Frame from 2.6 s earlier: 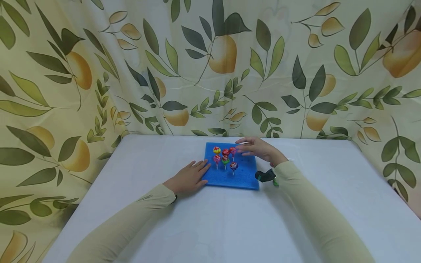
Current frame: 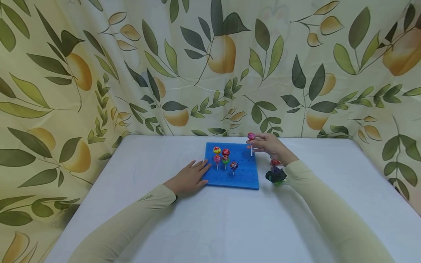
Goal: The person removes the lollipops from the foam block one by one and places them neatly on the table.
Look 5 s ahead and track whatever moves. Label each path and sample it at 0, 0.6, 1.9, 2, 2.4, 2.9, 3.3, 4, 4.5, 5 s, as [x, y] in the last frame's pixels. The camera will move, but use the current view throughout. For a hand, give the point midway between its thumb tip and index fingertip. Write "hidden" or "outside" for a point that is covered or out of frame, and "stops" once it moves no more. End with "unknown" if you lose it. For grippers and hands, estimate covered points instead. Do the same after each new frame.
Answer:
pink lollipop: [251, 137] [270, 146] [280, 194] stops
right hand: [257, 139] [278, 150] [290, 196] [290, 196] [290, 195] [297, 195] [302, 195] [301, 194] [301, 194] [309, 189]

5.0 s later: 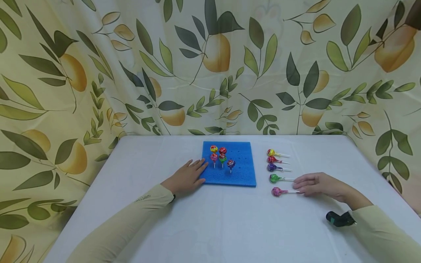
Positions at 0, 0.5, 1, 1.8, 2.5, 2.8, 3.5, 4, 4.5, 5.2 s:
dark purple lollipop: [231, 164] [231, 164] [231, 164] [231, 164] [231, 165] [231, 165] [232, 156] [239, 149] [256, 143] [280, 141]
right hand: [305, 186] [304, 168] [273, 152] [242, 161] [238, 167] [237, 168] [238, 160] [245, 153] [263, 148] [290, 146]

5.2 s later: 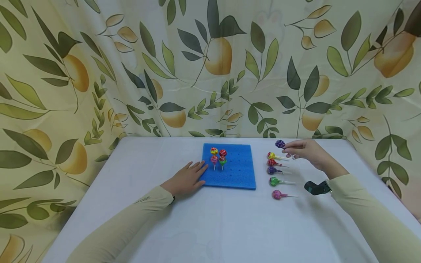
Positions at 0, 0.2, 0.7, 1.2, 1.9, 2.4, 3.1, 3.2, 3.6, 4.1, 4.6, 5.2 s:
dark purple lollipop: [280, 144] [285, 149] [298, 151] [298, 155] [297, 160] stops
right hand: [291, 149] [298, 149] [310, 150] [308, 155] [310, 157] [318, 158] [323, 161] [323, 160] [323, 161] [329, 157] [304, 141] [250, 145]

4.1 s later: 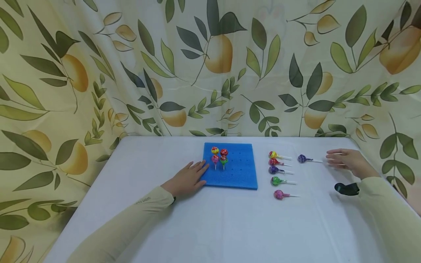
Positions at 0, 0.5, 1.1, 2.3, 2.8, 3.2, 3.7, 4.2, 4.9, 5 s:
red lollipop: [224, 152] [224, 152] [224, 152] [224, 152] [223, 147] [230, 142] [250, 135] [270, 141] [293, 145] [296, 145]
right hand: [332, 156] [307, 141] [251, 145] [232, 155] [231, 150] [238, 145] [257, 140] [280, 145] [303, 148] [306, 149]

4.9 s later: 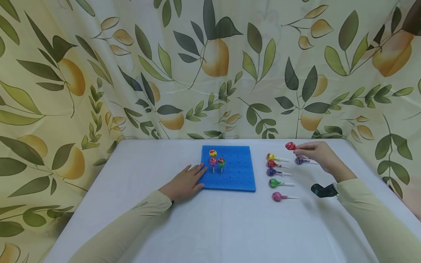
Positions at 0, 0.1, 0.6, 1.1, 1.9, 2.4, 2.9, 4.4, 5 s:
red lollipop: [290, 146] [293, 147] [300, 154] [301, 162] [300, 167] stops
right hand: [300, 150] [303, 150] [311, 156] [312, 162] [311, 165] [319, 165] [321, 168] [294, 151] [242, 153]

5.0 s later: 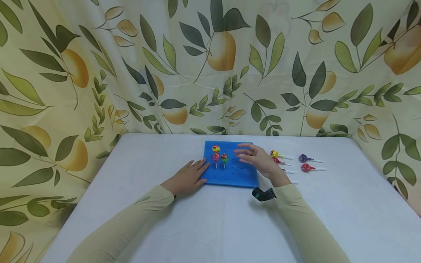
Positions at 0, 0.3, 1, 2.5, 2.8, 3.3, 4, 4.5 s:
green and red lollipop: [224, 158] [224, 158] [224, 158] [233, 144] [237, 142] [249, 136] [266, 133] [286, 139]
right hand: [246, 150] [238, 154] [231, 158] [238, 145] [242, 142] [254, 137] [270, 135] [292, 141]

